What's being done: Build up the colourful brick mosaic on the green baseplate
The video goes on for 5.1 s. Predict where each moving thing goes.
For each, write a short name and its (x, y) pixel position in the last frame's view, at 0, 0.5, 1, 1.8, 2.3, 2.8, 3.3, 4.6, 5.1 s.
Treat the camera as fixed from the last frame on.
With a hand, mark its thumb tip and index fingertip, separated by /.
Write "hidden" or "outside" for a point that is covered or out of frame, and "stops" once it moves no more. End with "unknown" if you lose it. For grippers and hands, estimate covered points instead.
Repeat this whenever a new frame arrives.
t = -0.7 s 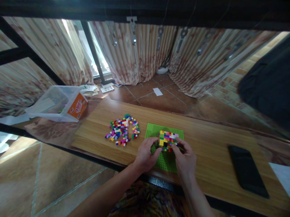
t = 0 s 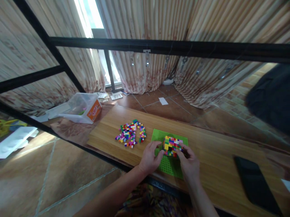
left hand: (162, 152)/(162, 145) (140, 143)/(141, 138) (140, 144)/(143, 137) (163, 163)/(163, 154) (154, 160)/(158, 156) (155, 160)/(159, 158) (155, 161)/(158, 158) (125, 148)/(127, 143) (132, 154)/(134, 153)
right hand: (177, 149)/(179, 144) (177, 149)/(179, 144) (182, 152)/(183, 147) (175, 162)/(172, 160) (176, 152)/(174, 150) (175, 152)/(175, 149) (177, 148)/(181, 142) (180, 149)/(184, 144) (171, 160)/(174, 151)

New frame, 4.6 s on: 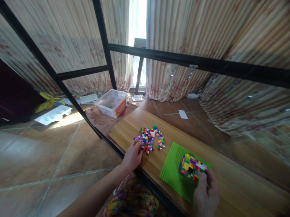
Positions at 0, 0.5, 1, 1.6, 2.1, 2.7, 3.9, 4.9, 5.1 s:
small red brick: hidden hidden (167, 186) (176, 192) (209, 186) (196, 172) hidden hidden hidden
left hand: (142, 150)/(145, 146) (149, 159)/(150, 158) (168, 191)/(166, 188) (178, 194)/(174, 194) (163, 161)/(162, 163) (162, 160)/(162, 162) (163, 162)/(162, 163) (186, 185)/(182, 178) (187, 190)/(182, 180)
right hand: (203, 174)/(207, 169) (191, 181)/(195, 172) (168, 189)/(164, 185) (178, 195)/(173, 195) (211, 190)/(206, 185) (200, 176)/(198, 173) (201, 180)/(200, 176) (184, 190)/(181, 182) (183, 191)/(181, 184)

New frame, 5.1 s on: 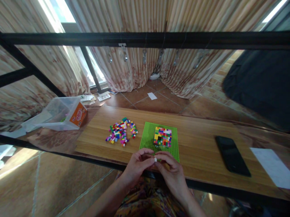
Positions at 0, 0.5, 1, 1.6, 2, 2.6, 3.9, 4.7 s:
small white brick: (155, 160) (158, 160) (171, 139) (167, 140) (167, 140) (160, 155) (170, 140) (169, 139)
left hand: (156, 160)/(154, 154) (159, 161)/(157, 154) (161, 155)/(165, 140) (158, 156)/(164, 140) (158, 157)/(164, 141) (157, 157)/(158, 147) (139, 150)/(141, 147) (139, 151)/(142, 147)
right hand: (156, 162)/(153, 158) (160, 162)/(157, 161) (173, 141)/(171, 140) (168, 139)/(168, 139) (167, 139)/(168, 140) (163, 157)/(160, 155) (172, 141)/(171, 140) (169, 140)/(171, 139)

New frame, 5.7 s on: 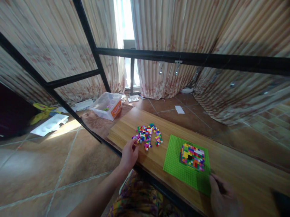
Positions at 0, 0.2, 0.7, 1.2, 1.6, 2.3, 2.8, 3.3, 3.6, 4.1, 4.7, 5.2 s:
magenta brick: hidden hidden hidden hidden hidden hidden (189, 160) (202, 165) (202, 165) (202, 164) (201, 163) hidden
left hand: (138, 146)/(140, 141) (135, 144)/(136, 136) (141, 143)/(142, 137) (138, 146)/(144, 137) (143, 138)/(144, 139) (144, 136)/(143, 137) (187, 160)/(190, 161) (200, 162)/(204, 163) (202, 163)/(203, 165) (200, 161)/(199, 162) (196, 166)/(199, 163) (186, 168)/(192, 161)
right hand: (211, 177)/(211, 176) (210, 177)/(209, 176) (209, 177)/(208, 176) (208, 177)/(208, 176) (207, 177)/(206, 176) (206, 174)/(204, 174) (207, 174)/(203, 173) (209, 174)/(204, 172) (209, 174)/(204, 172) (208, 162)/(201, 164) (206, 161)/(199, 165) (220, 169)/(208, 168)

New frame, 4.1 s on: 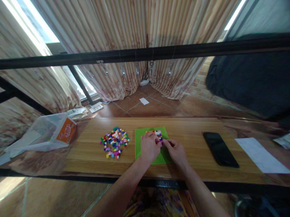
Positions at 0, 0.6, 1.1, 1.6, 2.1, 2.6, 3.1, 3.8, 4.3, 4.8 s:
left hand: (160, 142)/(159, 143) (159, 147)/(160, 144) (150, 155)/(153, 146) (112, 164)/(110, 153) (118, 162)/(115, 151) (120, 155)/(116, 147) stops
right hand: (164, 140)/(163, 143) (163, 140)/(162, 145) (172, 140)/(168, 144) (132, 156)/(129, 155) (123, 152)/(120, 155) (167, 142)/(166, 141) (164, 141)/(163, 141) (164, 142)/(162, 140) (164, 141)/(163, 139) (162, 140)/(163, 140)

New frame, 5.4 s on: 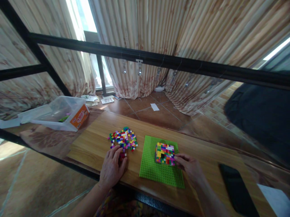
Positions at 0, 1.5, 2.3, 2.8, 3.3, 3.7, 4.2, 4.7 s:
pile of loose colourful bricks: (124, 140) (123, 138) (122, 147) (124, 150) (124, 150) (123, 150) (124, 147) (124, 147)
teal and blue brick: (126, 128) (126, 128) (126, 128) (126, 128) (123, 136) (122, 138) (130, 158) (161, 169)
left hand: (125, 157)/(124, 149) (123, 153)/(121, 138) (122, 138)/(116, 128) (119, 138)/(121, 132) (112, 135)/(114, 129) (113, 135)/(114, 130) (120, 139)/(121, 132) (118, 137)/(117, 131)
right hand: (174, 157)/(174, 158) (124, 152)/(125, 142) (122, 133)/(121, 130) (126, 135)/(122, 134) (123, 136)/(121, 134) (123, 138)/(121, 137) (133, 158)/(129, 154) (165, 171)/(165, 166)

